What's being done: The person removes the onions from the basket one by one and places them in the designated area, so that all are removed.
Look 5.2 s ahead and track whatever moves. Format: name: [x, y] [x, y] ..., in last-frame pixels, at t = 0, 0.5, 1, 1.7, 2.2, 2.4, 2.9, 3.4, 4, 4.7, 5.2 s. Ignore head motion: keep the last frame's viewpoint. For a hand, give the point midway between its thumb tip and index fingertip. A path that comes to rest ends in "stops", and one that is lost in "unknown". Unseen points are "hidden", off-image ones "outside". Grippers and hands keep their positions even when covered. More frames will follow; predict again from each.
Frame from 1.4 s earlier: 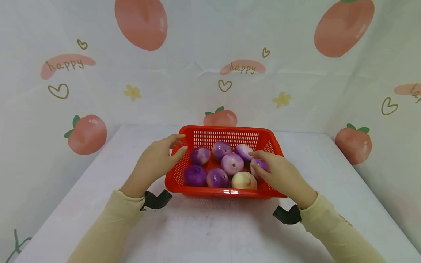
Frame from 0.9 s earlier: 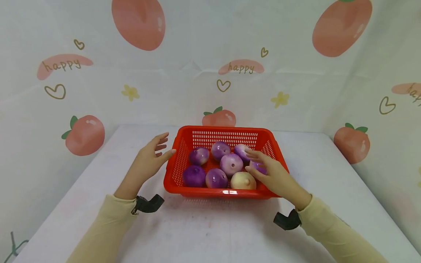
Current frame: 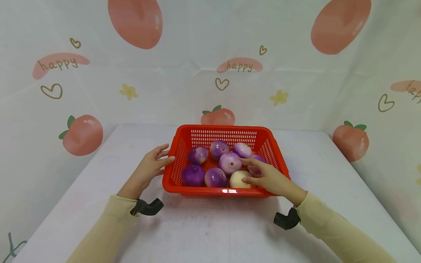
cream-white onion: [241, 180] [241, 180] [241, 180] [239, 180] [239, 180] [240, 180] [242, 177] [257, 151] [293, 114] [291, 144] [289, 147]
right hand: [240, 171] [239, 175] [239, 180] [237, 181] [236, 181] [236, 181] [238, 177] [256, 150] [293, 111] [292, 141] [290, 144]

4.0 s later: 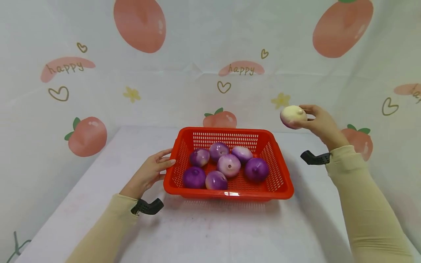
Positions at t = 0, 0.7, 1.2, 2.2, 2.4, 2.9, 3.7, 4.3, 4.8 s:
cream-white onion: [293, 117] [293, 147] [290, 150] stops
right hand: [295, 114] [294, 144] [292, 147] [293, 146] [293, 146] [293, 147] [297, 145] [296, 122] [244, 141]

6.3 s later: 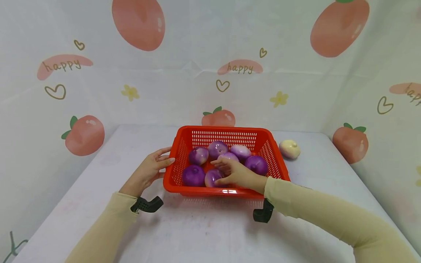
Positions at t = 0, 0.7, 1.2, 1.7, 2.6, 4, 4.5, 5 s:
purple and cream onion: [215, 180] [215, 179] [215, 179] [215, 168] [248, 132] [317, 129] [320, 136] [319, 143]
right hand: [210, 174] [210, 180] [210, 179] [211, 166] [254, 127] [324, 126] [323, 133] unknown

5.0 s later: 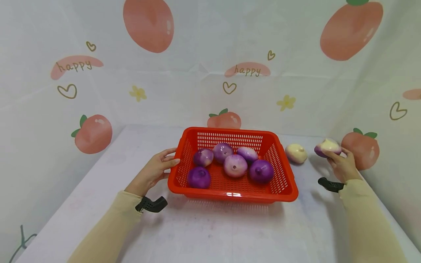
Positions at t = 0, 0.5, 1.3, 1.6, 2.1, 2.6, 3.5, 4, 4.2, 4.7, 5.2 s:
purple and cream onion: [327, 147] [326, 153] [318, 153] stops

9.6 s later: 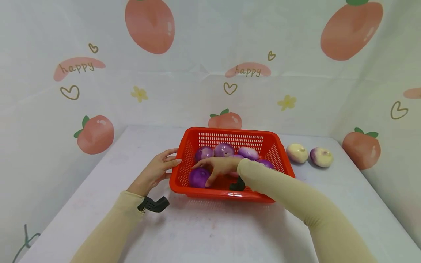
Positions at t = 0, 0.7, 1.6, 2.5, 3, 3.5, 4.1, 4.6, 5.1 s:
dark purple onion: [199, 178] [204, 172] [290, 134] [305, 170] stops
right hand: [196, 179] [199, 171] [292, 130] [307, 166] stops

